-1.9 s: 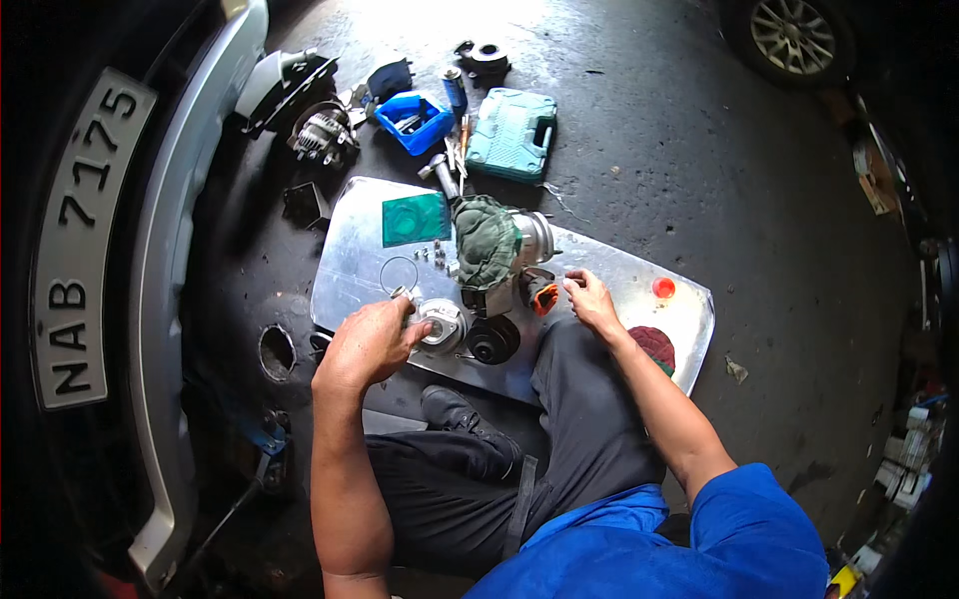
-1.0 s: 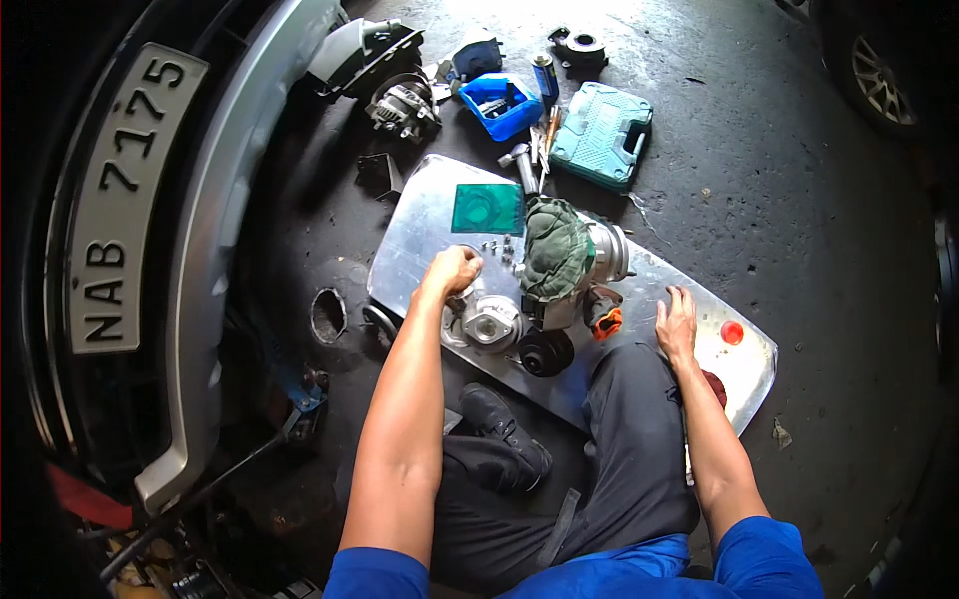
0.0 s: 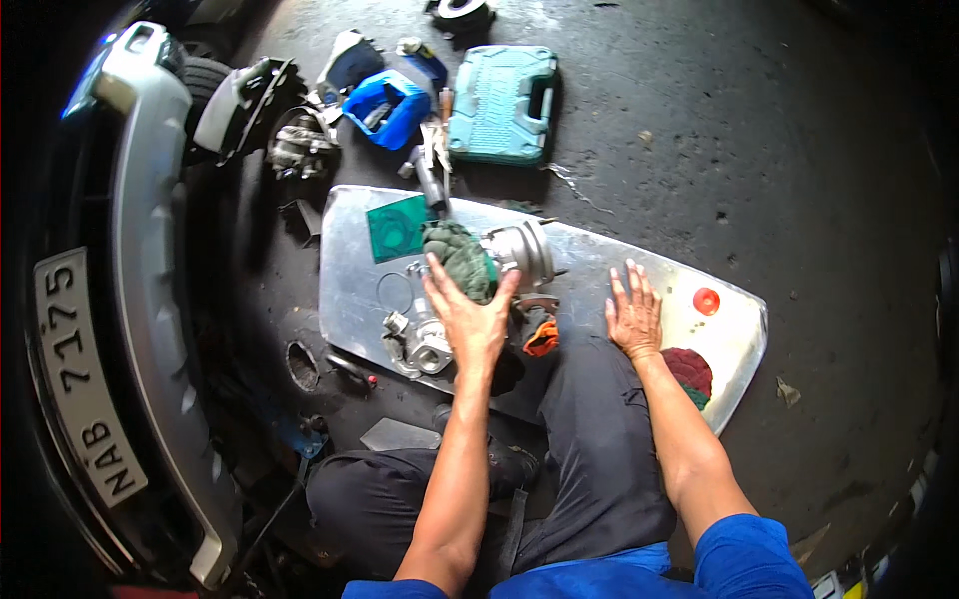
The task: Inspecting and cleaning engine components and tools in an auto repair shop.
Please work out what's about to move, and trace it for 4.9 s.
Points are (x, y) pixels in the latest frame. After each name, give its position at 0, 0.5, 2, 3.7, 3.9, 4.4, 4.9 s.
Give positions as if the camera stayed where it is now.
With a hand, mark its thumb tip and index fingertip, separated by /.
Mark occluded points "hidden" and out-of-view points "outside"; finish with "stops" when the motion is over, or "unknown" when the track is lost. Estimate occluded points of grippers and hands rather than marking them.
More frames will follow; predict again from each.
round green cloth rag: (462, 262) hidden (377, 279) (581, 311) stops
metal toolbox with hinged lids: (399, 439) (399, 439) (399, 439) (399, 439) (399, 439) (400, 494) (385, 490)
right hand: (612, 302)/(615, 270) (615, 299)/(620, 267) (578, 283)/(571, 286) (643, 252)/(649, 229) (618, 268)/(634, 245) (637, 268)/(655, 254) (654, 242)/(666, 229)

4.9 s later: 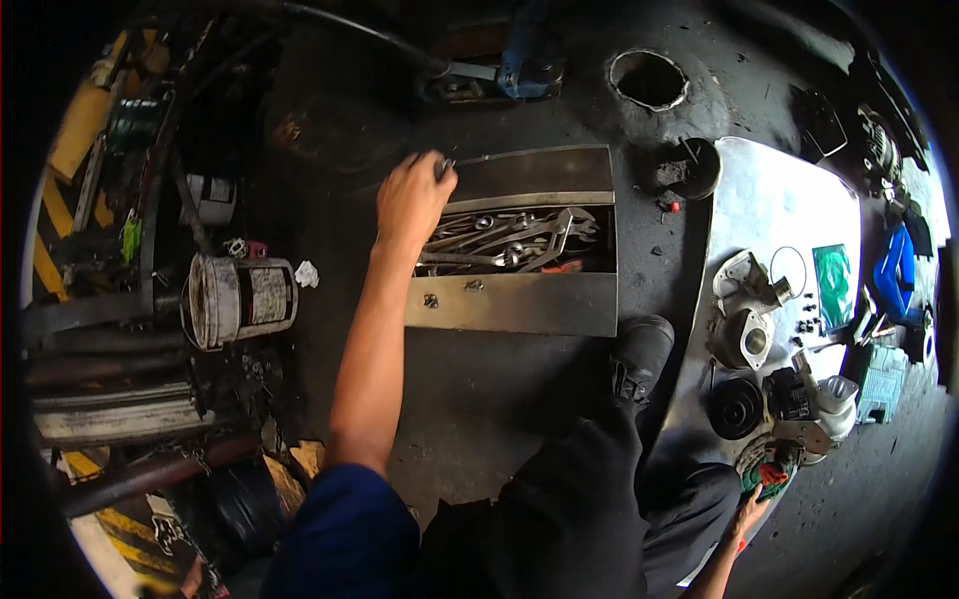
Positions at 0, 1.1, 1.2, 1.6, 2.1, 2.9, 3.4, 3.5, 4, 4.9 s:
metal toolbox with hinged lids: (509, 247) (497, 274) (503, 273) (499, 275) (511, 256) stops
long silver metal pipe: hidden (510, 313) (510, 313) (510, 313) (503, 315) (473, 241) (480, 195) stops
left hand: (450, 168)/(440, 161) (520, 385)/(520, 378) (523, 384)/(524, 377) (524, 389)/(534, 362) (552, 346)/(553, 316) (477, 256)/(479, 227) (476, 198)/(492, 176) (470, 200)/(486, 180) (578, 287)/(557, 204) (575, 279)/(567, 230)

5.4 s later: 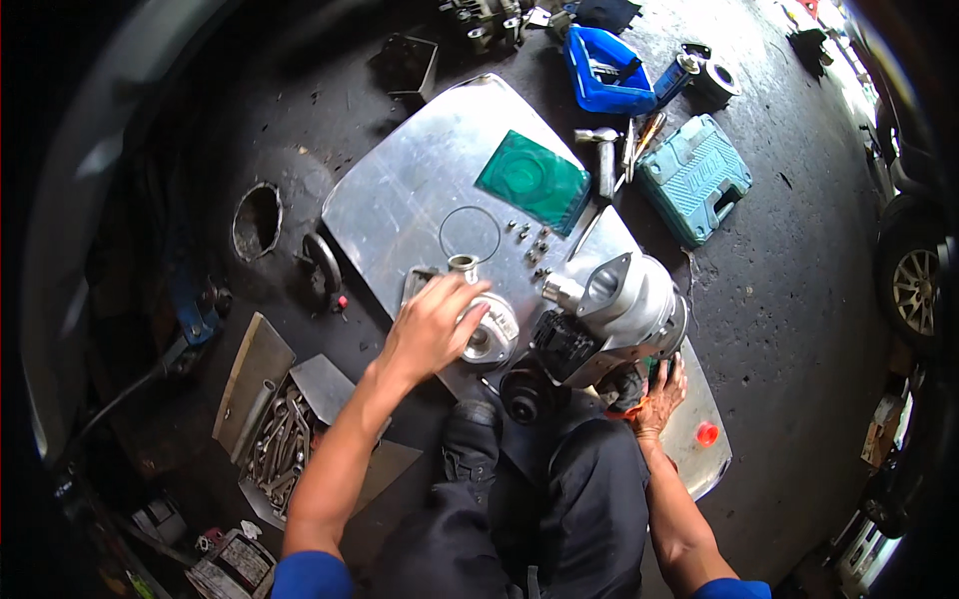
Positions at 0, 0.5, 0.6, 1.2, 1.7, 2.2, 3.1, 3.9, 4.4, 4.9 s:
green plastic parts bag: (533, 181) (523, 174) (517, 169) (268, 315) outside outside outside outside outside outside
left hand: (485, 303)/(489, 281) (557, 210)/(554, 170) (546, 196)/(542, 180) (242, 314)/(254, 314) outside outside outside outside outside outside/(456, 560)
right hand: (646, 377)/(668, 357) (634, 383)/(659, 358) (634, 383)/(660, 358) (643, 362)/(664, 343) outside/(566, 594) outside outside outside/(574, 595) outside (604, 589)/(590, 576)

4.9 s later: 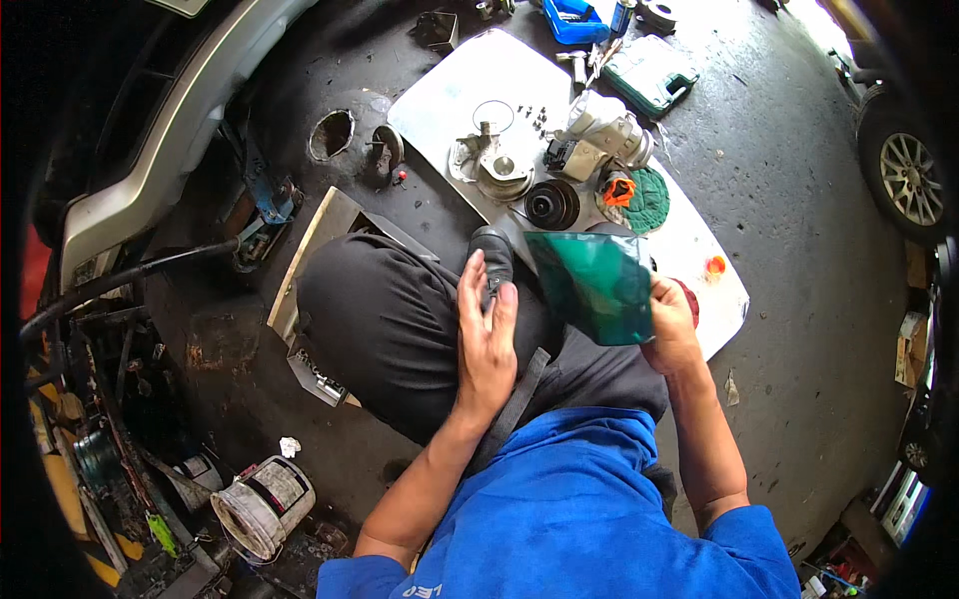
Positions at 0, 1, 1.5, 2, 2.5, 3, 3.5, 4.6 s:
green plastic parts bag: (595, 285) (551, 293) (500, 272) (432, 274) (430, 270) (416, 264) (415, 268) (434, 259)
left hand: (510, 286)/(492, 260) (469, 308)/(487, 292) (387, 328)/(410, 251) (294, 318)/(353, 181) (286, 310)/(346, 177) (263, 323)/(314, 182) (270, 285)/(326, 184) unknown
right hand: (630, 289)/(612, 274) (615, 305)/(598, 290) (576, 297)/(550, 280) (510, 316)/(489, 310) (502, 322)/(487, 286) (485, 322)/(473, 282) (497, 315)/(469, 273) (478, 290)/(467, 269)

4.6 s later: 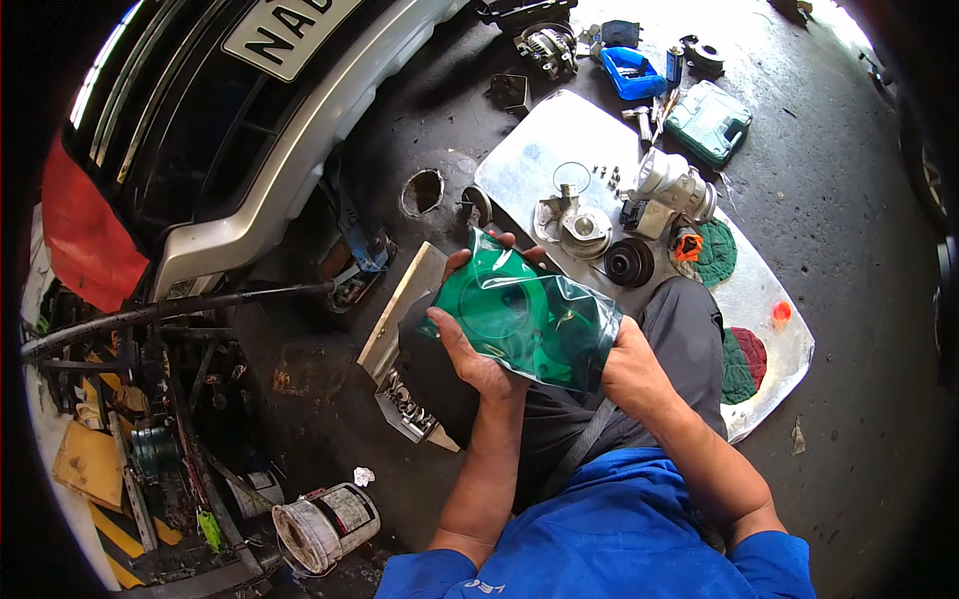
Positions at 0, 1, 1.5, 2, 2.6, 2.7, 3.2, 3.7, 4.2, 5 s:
green plastic parts bag: (523, 314) (512, 305) (537, 310) (563, 306) (562, 308) (568, 310) (611, 325) (555, 183) (529, 168) (545, 163)
small gray metal gasket: hidden hidden hidden hidden (662, 323) (658, 322) (664, 337) (669, 334) (665, 325) (676, 280)
right hand: (560, 341)/(551, 323) (558, 335)/(542, 323) (599, 327)/(585, 312) (629, 334)/(622, 317) (682, 316)/(663, 311) (679, 318)/(661, 312) (681, 333)/(664, 323) (672, 315)/(662, 314) (672, 323)/(663, 326) (687, 282)/(678, 281)

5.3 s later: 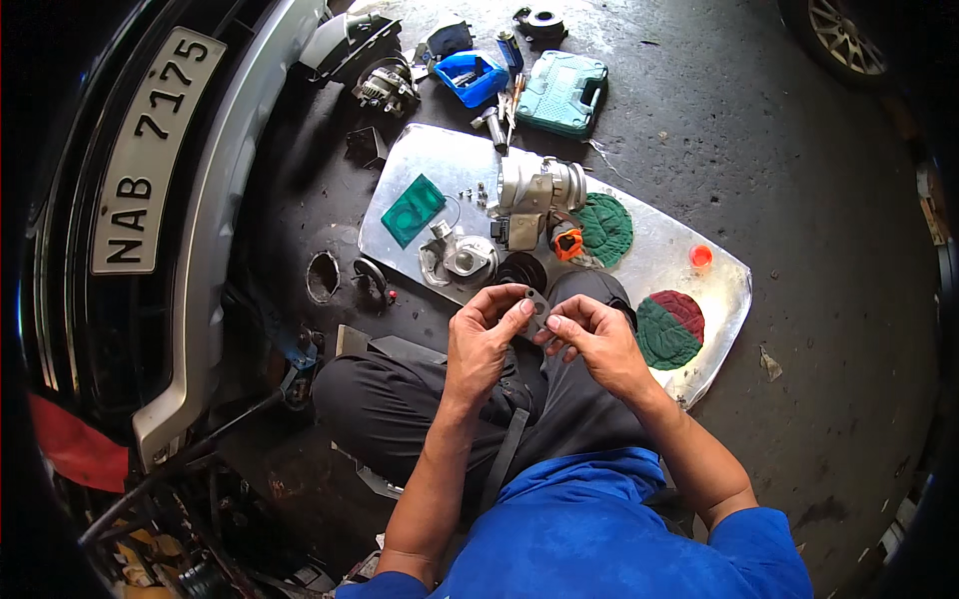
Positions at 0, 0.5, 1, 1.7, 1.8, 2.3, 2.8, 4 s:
small gray metal gasket: (536, 313) (539, 332) (539, 349) (330, 384) (332, 385) (327, 408) (344, 411) outside
left hand: (528, 304)/(527, 293) (524, 345)/(520, 333) (531, 370)/(522, 348) (333, 403)/(329, 394) (334, 402)/(330, 392) (324, 413)/(327, 403) (341, 417)/(340, 417) outside
right hand: (554, 318)/(550, 321) (564, 327)/(555, 319) (557, 345)/(550, 331) (659, 327)/(665, 312) (661, 333)/(667, 316) (668, 345)/(658, 313) (659, 346)/(653, 313) (678, 512)/(683, 483)

